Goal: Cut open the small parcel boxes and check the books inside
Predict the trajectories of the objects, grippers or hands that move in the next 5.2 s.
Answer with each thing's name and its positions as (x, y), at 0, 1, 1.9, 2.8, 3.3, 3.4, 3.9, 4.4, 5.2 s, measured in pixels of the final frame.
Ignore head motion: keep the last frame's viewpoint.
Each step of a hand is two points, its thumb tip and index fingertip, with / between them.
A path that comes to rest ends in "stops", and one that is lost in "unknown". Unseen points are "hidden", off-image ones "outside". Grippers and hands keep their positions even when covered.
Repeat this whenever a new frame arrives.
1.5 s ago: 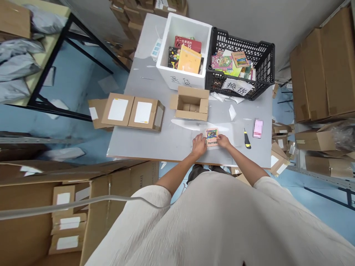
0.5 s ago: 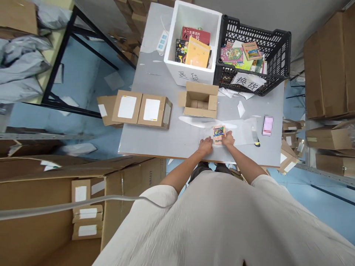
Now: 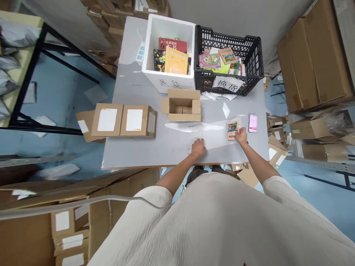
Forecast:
small pink picture book: (233, 131) (224, 137) (234, 130) (229, 130) stops
translucent plastic sleeve: (229, 132) (221, 133) (214, 119) (182, 103) (186, 109) (186, 109) (184, 107) stops
left hand: (203, 147)/(203, 140) (218, 136)/(218, 134) (204, 120)/(209, 116) (180, 113)/(182, 103) (184, 111)/(185, 110) (183, 109)/(185, 109) (186, 112)/(189, 106) (216, 125)/(223, 121) (224, 143)/(227, 138)
right hand: (235, 131)/(239, 130) (227, 139)/(230, 137) (220, 126)/(219, 120) (188, 108)/(186, 106) (192, 113)/(191, 112) (192, 115)/(188, 115) (200, 116)/(195, 115) (227, 125)/(223, 123) (232, 139)/(229, 136)

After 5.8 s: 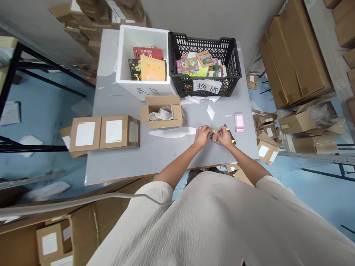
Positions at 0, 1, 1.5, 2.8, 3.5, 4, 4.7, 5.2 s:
small pink picture book: (214, 136) (202, 132) (198, 129) (200, 129) (205, 113) (200, 93) (186, 65) (186, 65)
left hand: (209, 134)/(213, 131) (198, 133)/(195, 133) (198, 130)/(197, 134) (195, 127)/(196, 132) (203, 123)/(199, 124) (195, 101)/(192, 102) (183, 101)/(179, 95) (161, 114)/(161, 106)
right hand: (219, 134)/(218, 131) (206, 135)/(209, 134) (198, 139)/(198, 139) (206, 134)/(207, 131) (210, 121)/(213, 120) (203, 98)/(208, 100) (189, 102)/(191, 101) (182, 111)/(182, 110)

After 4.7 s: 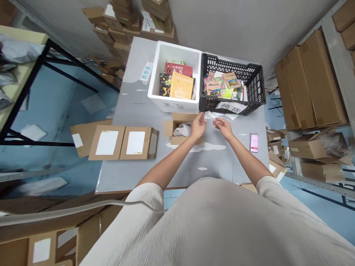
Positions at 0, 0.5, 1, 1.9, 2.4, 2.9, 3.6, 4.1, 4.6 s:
small cardboard box with printed tape: (184, 129) (186, 130) (185, 130) (182, 133) (178, 139) (210, 142) (303, 162) outside outside
left hand: (207, 120)/(204, 112) (185, 129)/(186, 122) (174, 135)/(165, 125) (180, 133)/(172, 123) (181, 135)/(179, 127) (199, 135)/(200, 125) (256, 145)/(260, 135) (273, 153)/(280, 144) (262, 150)/(267, 142)
right hand: (214, 121)/(215, 119) (205, 128)/(205, 126) (205, 133)/(206, 129) (204, 126)/(206, 122) (200, 132)/(202, 135) (222, 136)/(226, 133) (275, 154)/(278, 148) (290, 166)/(290, 162) unknown

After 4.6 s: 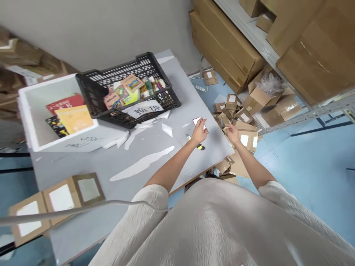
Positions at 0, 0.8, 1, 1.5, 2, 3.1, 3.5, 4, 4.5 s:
small cardboard parcel with white label: (72, 196) (72, 196) (72, 196) (72, 196) (74, 197) (123, 167) (149, 162) (154, 162) (152, 165)
left hand: (206, 130)/(207, 119) (160, 154)/(161, 145) (138, 167)/(139, 157) (90, 206)/(87, 195) (91, 216)/(87, 203) (115, 188)/(115, 175) (141, 178)/(139, 165) (138, 168)/(133, 159) (137, 167)/(132, 160)

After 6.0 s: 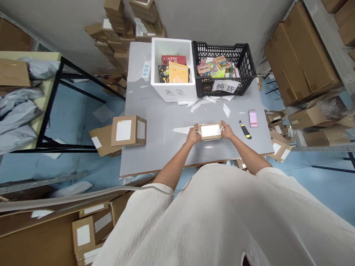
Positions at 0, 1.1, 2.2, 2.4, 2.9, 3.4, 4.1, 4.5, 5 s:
small cardboard parcel with white label: (210, 132) (212, 133) (214, 130) (213, 130) (212, 130) (204, 128) (193, 128) (213, 124) (227, 125)
left hand: (201, 135)/(198, 124) (201, 137)/(199, 130) (201, 131)/(199, 127) (202, 132)/(205, 130) (202, 135)/(205, 131) (200, 129)/(200, 126) (185, 130)/(187, 128) (205, 129)/(206, 125) (220, 130)/(221, 126)
right hand: (221, 133)/(221, 122) (223, 134)/(225, 130) (225, 129)/(227, 129) (224, 129)/(226, 129) (224, 127)/(225, 129) (208, 124)/(204, 126) (201, 130)/(201, 127) (220, 127)/(220, 124) (234, 127)/(233, 124)

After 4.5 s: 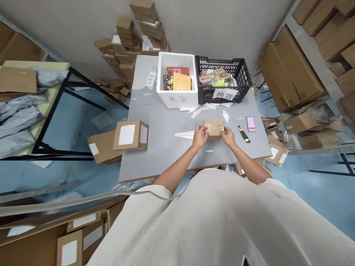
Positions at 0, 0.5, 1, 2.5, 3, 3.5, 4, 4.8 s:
small cardboard parcel with white label: (214, 129) (227, 129) (213, 129) (207, 134) stops
black and yellow utility knife: (243, 134) (243, 134) (243, 134) (241, 132) (240, 131) (239, 133) (222, 126) (208, 132)
left hand: (207, 133)/(208, 129) (220, 134)/(221, 130) (217, 130)/(214, 126) (208, 141)/(209, 136) (208, 143)/(208, 136) (208, 143)/(208, 136) (207, 146)/(211, 139) (201, 147)/(207, 140)
right hand: (221, 131)/(220, 128) (233, 131)/(233, 129) (224, 127)/(221, 126) (242, 139)/(240, 137) (241, 137)/(240, 134) (238, 135)/(240, 132) (223, 126)/(222, 127) (209, 134)/(208, 133)

